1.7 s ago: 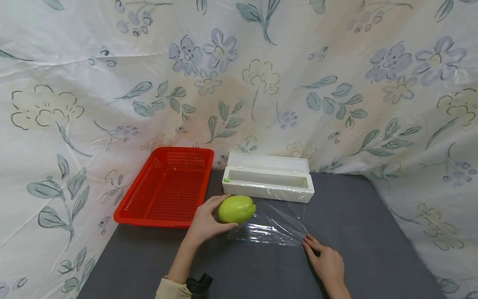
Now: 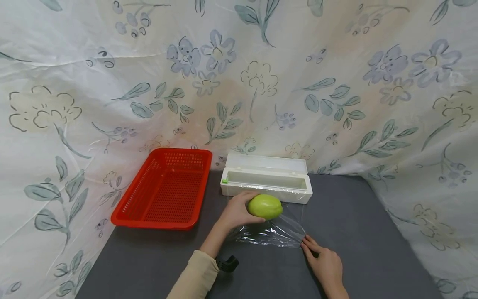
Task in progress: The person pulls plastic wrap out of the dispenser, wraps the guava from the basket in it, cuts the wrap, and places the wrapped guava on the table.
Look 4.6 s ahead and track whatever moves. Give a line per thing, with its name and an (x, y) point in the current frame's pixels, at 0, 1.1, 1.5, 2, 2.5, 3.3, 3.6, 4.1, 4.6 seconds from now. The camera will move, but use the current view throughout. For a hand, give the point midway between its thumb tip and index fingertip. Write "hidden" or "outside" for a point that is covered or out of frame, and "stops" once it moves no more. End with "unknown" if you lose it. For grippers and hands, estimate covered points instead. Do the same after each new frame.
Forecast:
left hand: (265, 207) (266, 213) (265, 213) (257, 212) (240, 220) (235, 236) (235, 235) (233, 232) (233, 230)

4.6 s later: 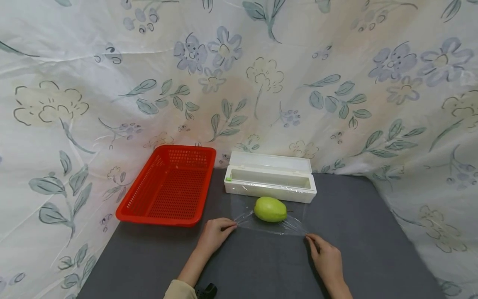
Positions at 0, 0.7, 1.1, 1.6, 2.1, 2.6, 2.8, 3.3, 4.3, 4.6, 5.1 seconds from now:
clear plastic wrap sheet: (270, 224) (271, 219) (272, 214) (271, 209) stops
left hand: (238, 227) (241, 217) (241, 212) (241, 206) (242, 201) (242, 196) (242, 197) (242, 201) (244, 206) (243, 208) (249, 201)
right hand: (310, 239) (313, 228) (313, 223) (313, 216) (309, 210) (308, 205) (308, 205) (306, 206) (302, 208) stops

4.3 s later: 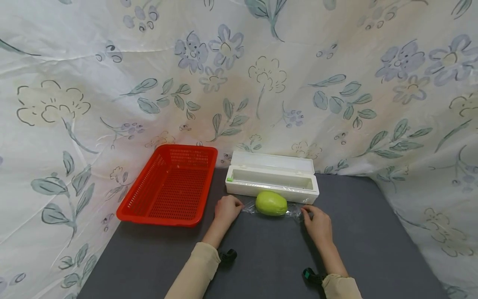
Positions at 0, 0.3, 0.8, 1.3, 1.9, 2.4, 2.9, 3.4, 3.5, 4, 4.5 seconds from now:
left hand: (245, 207) (244, 208) (250, 201) (267, 205) (270, 203) (271, 204) (271, 204) (270, 203) (271, 202) (271, 198) (270, 196)
right hand: (305, 209) (303, 211) (304, 211) (304, 211) (306, 210) (310, 203) (288, 208) (287, 206) (287, 206) (288, 203) (290, 202)

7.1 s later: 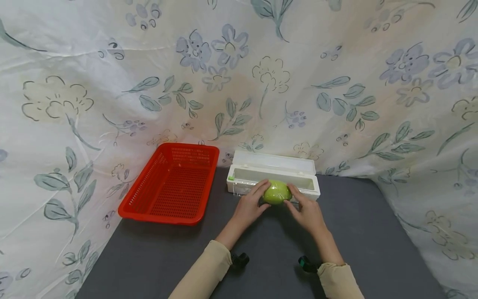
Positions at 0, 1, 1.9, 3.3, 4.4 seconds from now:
green guava: (276, 192) (275, 191) (274, 188) (276, 174) (280, 162)
clear plastic wrap sheet: (273, 192) (274, 192) (274, 189) (275, 179) (278, 173)
left hand: (273, 195) (270, 192) (267, 189) (270, 174) (273, 162)
right hand: (289, 194) (286, 194) (288, 191) (290, 177) (295, 165)

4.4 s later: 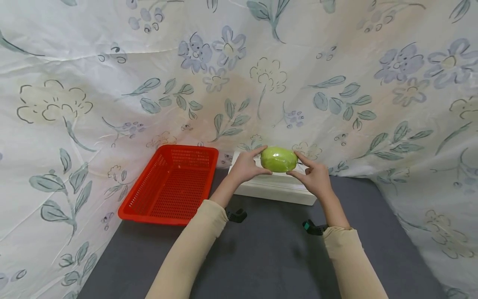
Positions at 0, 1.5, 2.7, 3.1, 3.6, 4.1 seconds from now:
green guava: (279, 159) (282, 143) (285, 132) (284, 129) (285, 134) (285, 154)
clear plastic wrap sheet: (276, 170) (279, 161) (279, 156) (279, 154) (279, 158) (281, 168)
left hand: (271, 160) (275, 142) (277, 132) (276, 129) (276, 134) (276, 153)
right hand: (293, 162) (299, 146) (301, 135) (300, 132) (301, 137) (302, 157)

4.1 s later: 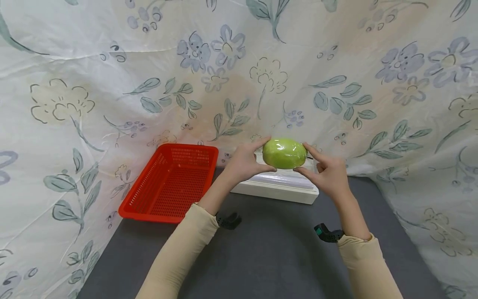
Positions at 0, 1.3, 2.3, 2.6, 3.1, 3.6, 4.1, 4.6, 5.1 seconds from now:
green guava: (285, 154) (278, 207) (271, 223) (271, 222) (271, 219) (272, 217) (272, 215) (272, 212) (271, 209)
clear plastic wrap sheet: (281, 168) (275, 201) (272, 209) (272, 207) (272, 207) (273, 205) (272, 203) stops
left hand: (276, 153) (269, 208) (265, 225) (265, 223) (263, 219) (265, 218) (265, 216) (268, 213) (267, 208)
right hand: (302, 157) (295, 214) (287, 228) (286, 226) (285, 224) (288, 221) (284, 219) (285, 216) (283, 213)

